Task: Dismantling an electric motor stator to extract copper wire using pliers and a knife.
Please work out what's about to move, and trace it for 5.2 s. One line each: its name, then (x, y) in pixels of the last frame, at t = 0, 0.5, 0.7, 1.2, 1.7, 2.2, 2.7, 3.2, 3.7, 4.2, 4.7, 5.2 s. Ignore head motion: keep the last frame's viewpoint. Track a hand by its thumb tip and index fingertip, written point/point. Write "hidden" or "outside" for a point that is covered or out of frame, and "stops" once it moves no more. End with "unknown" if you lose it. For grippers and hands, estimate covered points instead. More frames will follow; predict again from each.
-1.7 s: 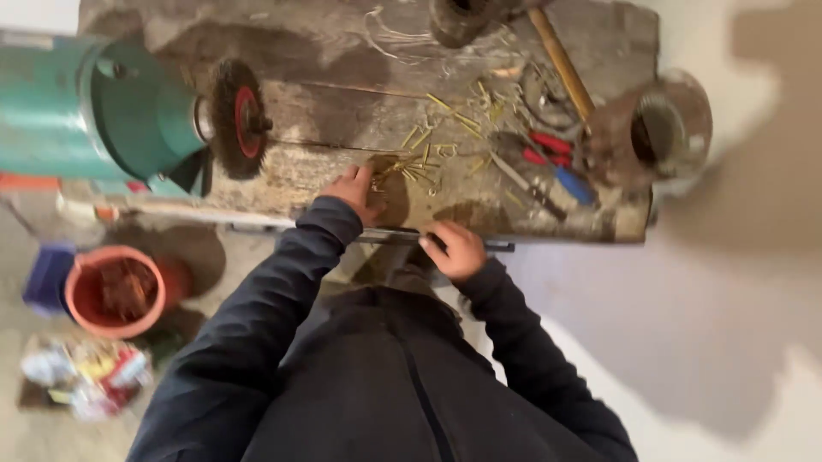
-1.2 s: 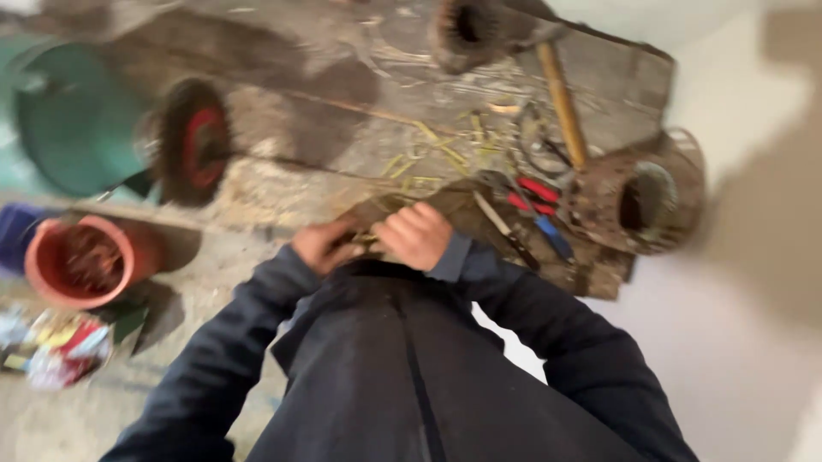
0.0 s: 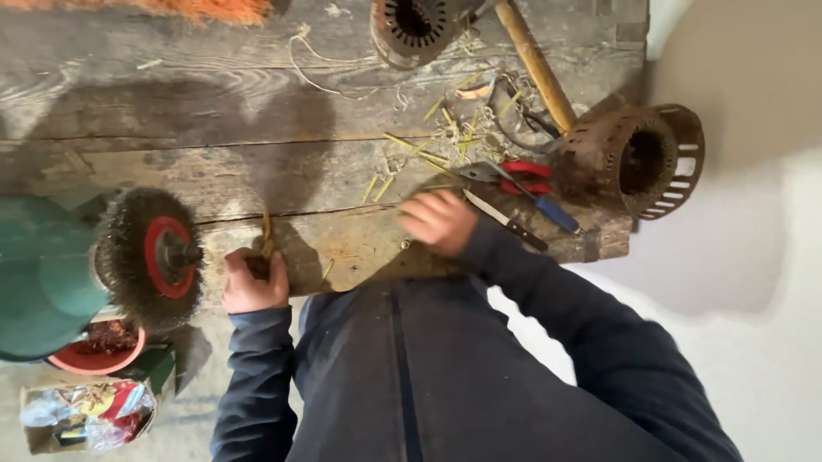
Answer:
large rusty motor stator in slotted housing: (632, 160) (632, 160) (632, 160) (632, 160) (632, 160) (632, 160) (657, 139) (560, 170) (354, 216) (376, 244) (394, 258) (393, 253)
bundle of yellow insulation strips: (266, 237) (266, 239) (276, 238) (278, 236) stops
left hand: (275, 253)/(253, 252) (284, 255)/(260, 256) (296, 263)/(270, 252) (426, 93)/outside (432, 64)/outside (412, 215)/(403, 165) (368, 278)/(367, 249) (353, 298)/(346, 270) (282, 287)/(270, 254) (340, 298)/(321, 224) (365, 245)/(350, 221) (355, 237)/(347, 240)
right hand: (416, 227)/(403, 217) (336, 203)/(322, 181) (388, 202)/(383, 189) (434, 242)/(433, 226) (461, 211)/(462, 200) (609, 193)/(646, 168) (602, 172)/(633, 168) (574, 200)/(573, 189) (366, 281)/(376, 246) (414, 285)/(393, 265) (401, 233)/(398, 208) (406, 215)/(411, 216)

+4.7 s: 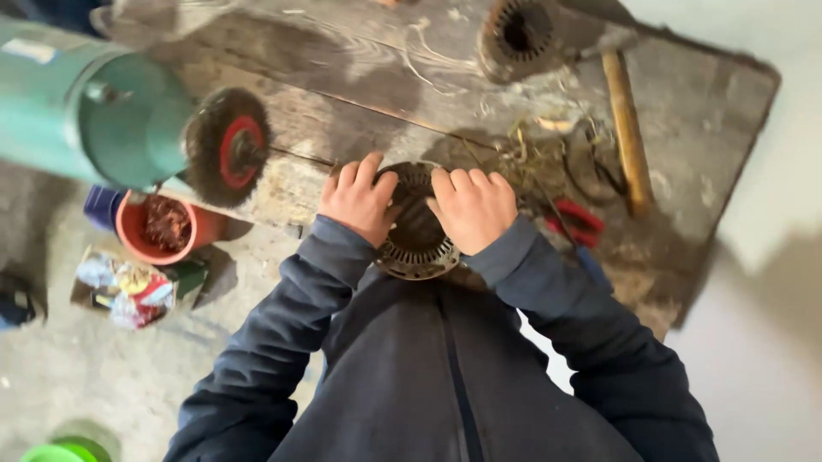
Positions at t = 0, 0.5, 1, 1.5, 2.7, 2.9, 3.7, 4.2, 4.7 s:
large rusty motor stator in slotted housing: (416, 221) (418, 219) (417, 212) (420, 214) (419, 228) (418, 226) (407, 210) (392, 213) (387, 214)
red-handled pliers: (574, 222) (574, 222) (574, 222) hidden (568, 218) (566, 218) (555, 190) (444, 171) (425, 173)
left hand: (397, 205)/(392, 177) (391, 196)/(383, 195) (393, 191)/(382, 179) (406, 194)/(409, 174) (433, 199)/(436, 189) (429, 197)/(434, 188) (386, 176)/(393, 159) (395, 165)/(399, 151) (394, 167)/(396, 153)
right hand: (431, 202)/(437, 178) (443, 192)/(446, 193) (439, 189)/(443, 188) (511, 155)/(522, 139) (587, 251)/(591, 209) (578, 247)/(593, 205) (552, 195)/(580, 153) (427, 184)/(474, 136) (414, 189)/(460, 144)

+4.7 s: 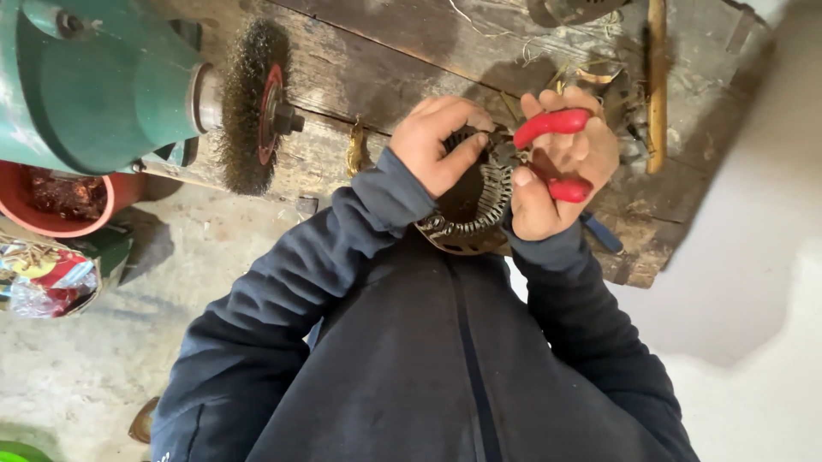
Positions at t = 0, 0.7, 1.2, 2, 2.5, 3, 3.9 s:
large rusty motor stator in slotted housing: (465, 195) (470, 197) (479, 190) (491, 189) (484, 187) (488, 187) (489, 191)
red-handled pliers: (546, 154) (560, 152) (567, 139) (677, 149) (586, 144) (708, 172) (605, 180)
left hand: (480, 141)/(483, 123) (470, 157)/(499, 124) (478, 156)/(505, 120) (477, 160)/(502, 130) stops
right hand: (520, 171)/(595, 121) (543, 155)/(611, 103) (559, 163)/(588, 134) (762, 159)/(783, 81) (548, 167)/(620, 114) (676, 201)/(767, 162) (557, 193)/(609, 162)

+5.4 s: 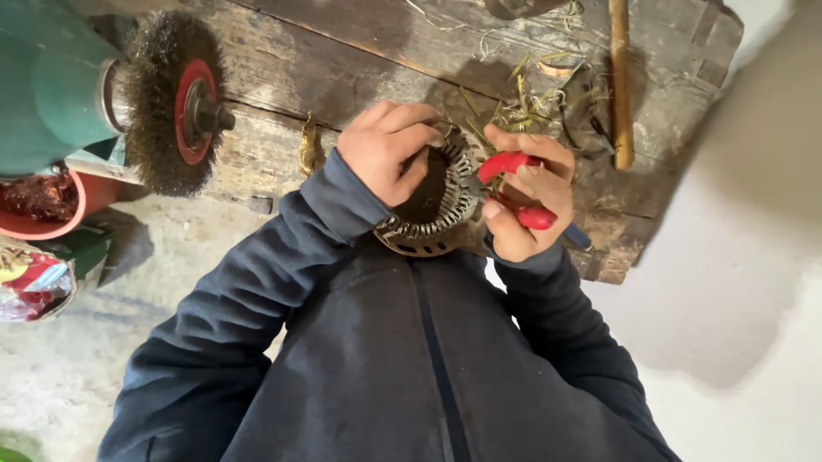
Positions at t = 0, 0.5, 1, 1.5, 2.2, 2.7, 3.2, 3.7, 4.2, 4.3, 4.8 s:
large rusty motor stator in slotted housing: (430, 195) (426, 192) (439, 193) (432, 185) (433, 193) (423, 190) (416, 190) (421, 186) (424, 182) (428, 180) (426, 176)
red-handled pliers: (507, 190) (507, 202) (572, 204) (552, 214) (512, 194) (492, 205) (487, 198) (492, 209) (523, 230) (535, 227) (624, 211)
left hand: (421, 159)/(436, 140) (422, 157)/(436, 139) (433, 171)/(446, 154) (461, 194)/(457, 191) (422, 179)/(437, 156) (457, 212)/(467, 186) (458, 203)/(461, 182) (459, 206)/(450, 191) (445, 196)/(451, 183) (442, 195)/(450, 182) (479, 221)/(481, 205)
right hand: (491, 203)/(524, 173) (487, 196)/(522, 172) (555, 209)/(635, 164) (539, 228)/(598, 182) (503, 206)/(528, 164) (492, 218)/(506, 156) (480, 218)/(499, 165) (484, 229)/(481, 168) (488, 233)/(501, 216) (500, 232)/(520, 215) (638, 232)/(734, 164)

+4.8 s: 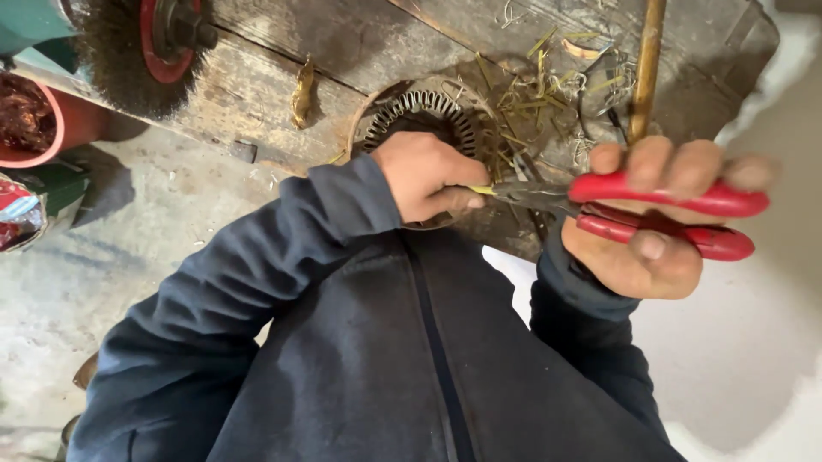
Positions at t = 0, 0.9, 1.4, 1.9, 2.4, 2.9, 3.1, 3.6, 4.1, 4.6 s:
large rusty motor stator in slotted housing: (421, 144) (425, 160) (432, 154) (442, 152) (425, 148) (426, 149) (426, 149) (418, 147) stops
red-handled pliers: (629, 209) (474, 215) (504, 200) (477, 209) (446, 232) (541, 222) (460, 197) (421, 188) (584, 239) (445, 177)
yellow insulation strip: hidden hidden hidden hidden hidden (394, 131) (393, 102) hidden hidden hidden
yellow insulation strip: hidden hidden hidden hidden hidden hidden hidden hidden (414, 186) (347, 115)
left hand: (473, 204)/(477, 188) (459, 90)/(466, 62) (393, 178)/(398, 175) (370, 95)/(397, 89) (355, 133)/(384, 109) (376, 132)/(389, 124) (354, 114)/(383, 66) (367, 156)/(386, 128) (378, 202)/(416, 160) (344, 124)/(352, 64)
right hand: (641, 233)/(759, 169) (459, 239)/(509, 195) (498, 221)/(538, 178) (458, 228)/(511, 189) (418, 222)/(446, 208) (519, 242)/(640, 208) (441, 212)/(479, 158) (401, 191)/(438, 159) (563, 263)/(643, 231) (438, 199)/(494, 122)

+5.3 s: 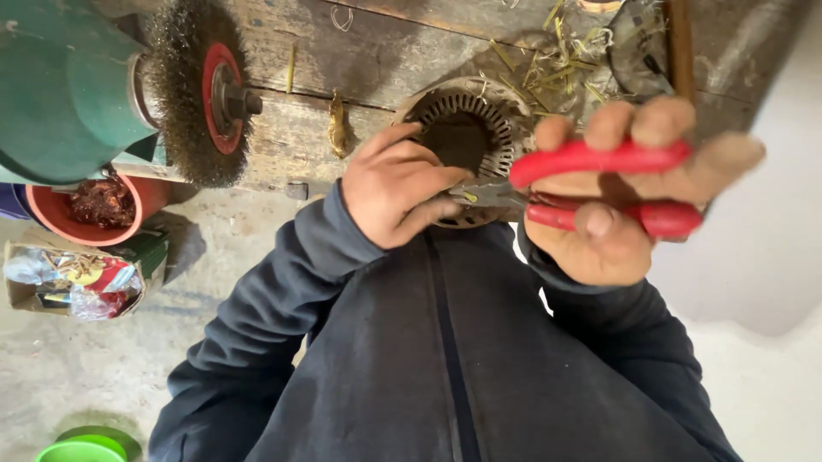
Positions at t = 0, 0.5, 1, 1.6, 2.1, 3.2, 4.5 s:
large rusty motor stator in slotted housing: (462, 150) (462, 150) (449, 153) (453, 155) (442, 165) (441, 165) (448, 156)
red-handled pliers: (591, 190) (497, 134) (462, 158) (546, 141) (442, 143) (454, 131) (517, 108)
yellow insulation strip: (465, 195) (313, 58) (302, 32) stops
yellow insulation strip: hidden hidden hidden (399, 112) hidden (330, 76) hidden
left hand: (453, 211)/(460, 172) (387, 133)/(381, 78) (397, 149)/(407, 108) (394, 126)/(395, 88) (400, 152)/(407, 112) (401, 142)/(408, 95) (396, 121)/(396, 83)
right hand: (580, 212)/(737, 162) (487, 156)/(528, 94) (444, 155)/(470, 134) (533, 156)/(632, 86) (427, 151)/(436, 103) (440, 146)/(456, 101) (506, 120)/(543, 32)

